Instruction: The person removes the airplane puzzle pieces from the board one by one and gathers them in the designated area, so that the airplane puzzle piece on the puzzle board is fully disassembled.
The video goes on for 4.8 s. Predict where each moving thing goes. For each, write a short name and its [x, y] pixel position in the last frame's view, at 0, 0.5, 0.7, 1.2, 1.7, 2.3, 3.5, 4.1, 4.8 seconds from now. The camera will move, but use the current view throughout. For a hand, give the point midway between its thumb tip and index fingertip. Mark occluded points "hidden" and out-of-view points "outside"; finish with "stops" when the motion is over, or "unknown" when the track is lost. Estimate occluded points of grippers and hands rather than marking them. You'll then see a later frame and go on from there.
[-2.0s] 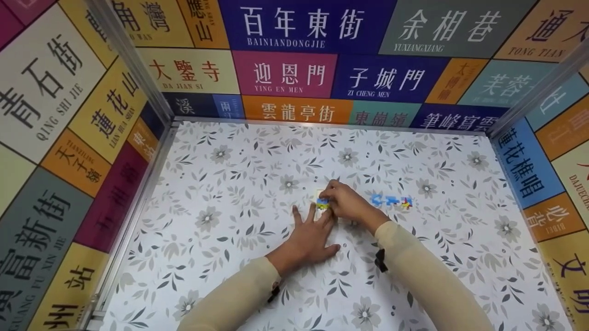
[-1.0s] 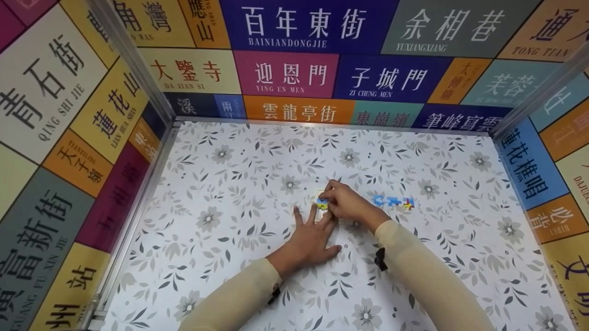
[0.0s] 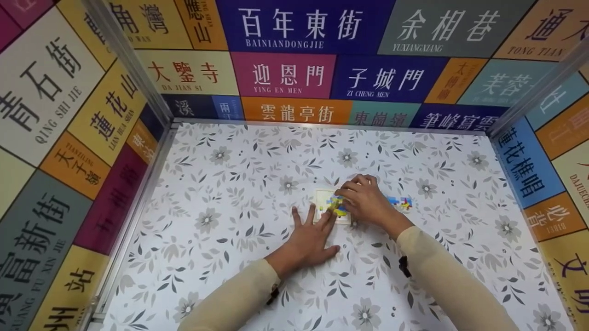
blue and green puzzle piece: [334, 201] [358, 208] [369, 216] [378, 216] [378, 215] [377, 214] hidden hidden hidden
right hand: [345, 194] [371, 206] [379, 213] [385, 216] [385, 213] [384, 215] [361, 204] [343, 199] [337, 200]

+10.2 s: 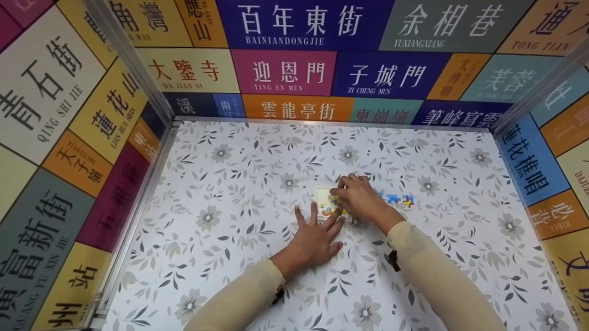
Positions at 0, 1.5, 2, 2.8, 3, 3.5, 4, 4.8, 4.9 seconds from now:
yellow airplane-body puzzle piece: [336, 200] [388, 214] [394, 214] [394, 213] [393, 213] hidden hidden hidden hidden
right hand: [341, 190] [386, 210] [401, 212] [399, 211] [400, 210] [379, 201] [350, 199] [343, 200] [344, 200]

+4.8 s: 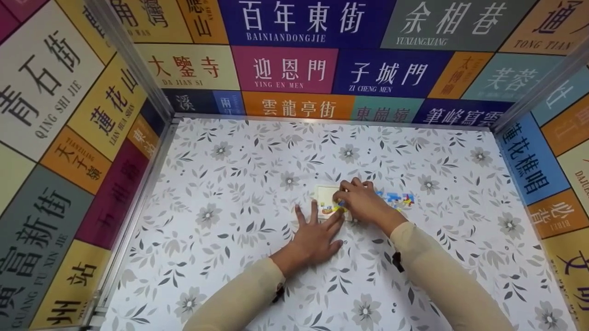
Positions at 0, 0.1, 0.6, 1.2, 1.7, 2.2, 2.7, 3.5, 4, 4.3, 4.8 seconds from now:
blue and yellow puzzle piece: [342, 203] [342, 203] [343, 203] [343, 203] [346, 202] [366, 206] [387, 209] [412, 216] stops
right hand: [344, 199] [344, 199] [346, 199] [347, 200] [348, 199] [367, 204] [387, 209] [414, 216] [417, 216] [415, 215] [409, 211]

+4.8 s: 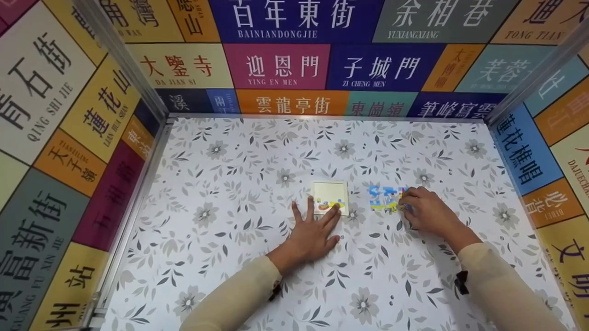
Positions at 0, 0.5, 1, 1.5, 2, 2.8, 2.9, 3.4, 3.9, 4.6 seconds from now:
right hand: [405, 205] [373, 200] [354, 199] [336, 201] [326, 199] stops

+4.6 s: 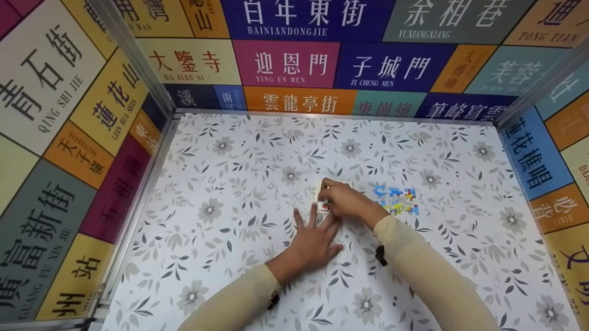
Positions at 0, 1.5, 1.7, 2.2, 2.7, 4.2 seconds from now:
white and red corner puzzle piece: [324, 204] [327, 203] [335, 203] [366, 209] [384, 223] [383, 224]
right hand: [327, 199] [333, 196] [341, 196] [372, 205] [390, 218] [389, 219]

